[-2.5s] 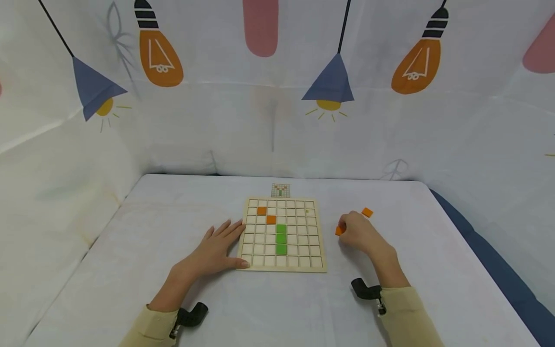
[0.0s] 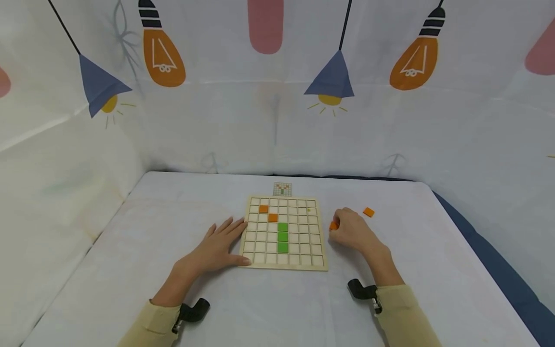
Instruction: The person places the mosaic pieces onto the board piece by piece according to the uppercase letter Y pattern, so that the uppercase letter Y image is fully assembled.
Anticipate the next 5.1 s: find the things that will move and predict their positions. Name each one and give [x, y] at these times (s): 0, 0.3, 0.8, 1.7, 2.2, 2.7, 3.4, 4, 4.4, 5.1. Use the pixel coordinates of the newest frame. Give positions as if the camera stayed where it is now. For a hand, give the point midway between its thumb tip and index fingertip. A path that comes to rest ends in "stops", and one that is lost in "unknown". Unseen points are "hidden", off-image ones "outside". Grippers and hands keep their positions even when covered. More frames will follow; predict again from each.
orange square mosaic tile: [333, 227] [331, 223] [324, 223] [316, 218] [309, 215] [303, 216] [299, 215] [296, 215] stops
right hand: [338, 231] [335, 229] [328, 228] [320, 223] [314, 220] [307, 221] [302, 221] stops

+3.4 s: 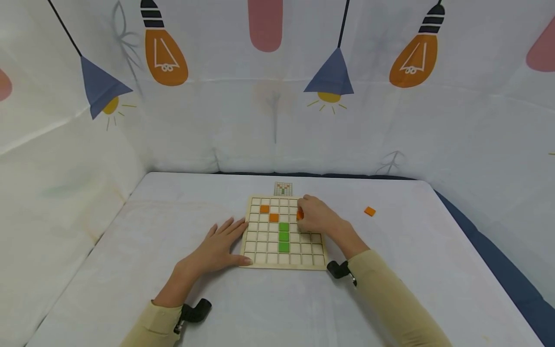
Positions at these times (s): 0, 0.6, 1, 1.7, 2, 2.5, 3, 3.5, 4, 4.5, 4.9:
right hand: [302, 221] [300, 219] [298, 220] [298, 222] [297, 222] [295, 221] [295, 218] [299, 219] [307, 215] [319, 213] [329, 212]

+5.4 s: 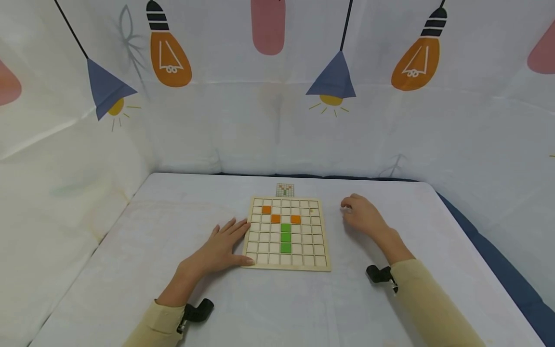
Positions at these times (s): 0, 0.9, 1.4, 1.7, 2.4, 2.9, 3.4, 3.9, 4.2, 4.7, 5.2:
orange square mosaic tile: [372, 214] [372, 214] [372, 214] [372, 214] [372, 211] [372, 211] [371, 212] [370, 212] [367, 212] [362, 211] [354, 212]
right hand: [347, 212] [368, 213] [374, 213] [374, 213] [378, 217] [378, 221] [379, 222] [376, 219] [374, 219] [367, 217] [359, 216]

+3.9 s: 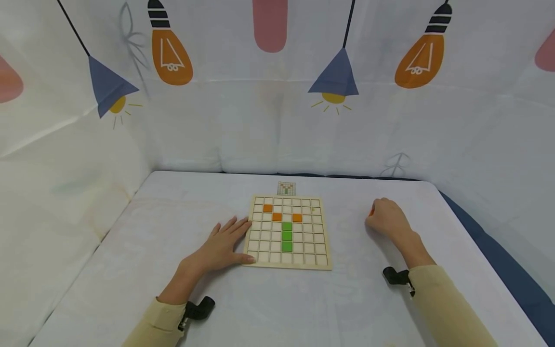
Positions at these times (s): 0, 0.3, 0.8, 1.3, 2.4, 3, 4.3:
orange square mosaic tile: [372, 211] [369, 212] [364, 210] [356, 211] [341, 212] [334, 210] [322, 210]
right hand: [378, 219] [376, 218] [369, 216] [361, 215] [344, 216] [337, 214] [324, 214]

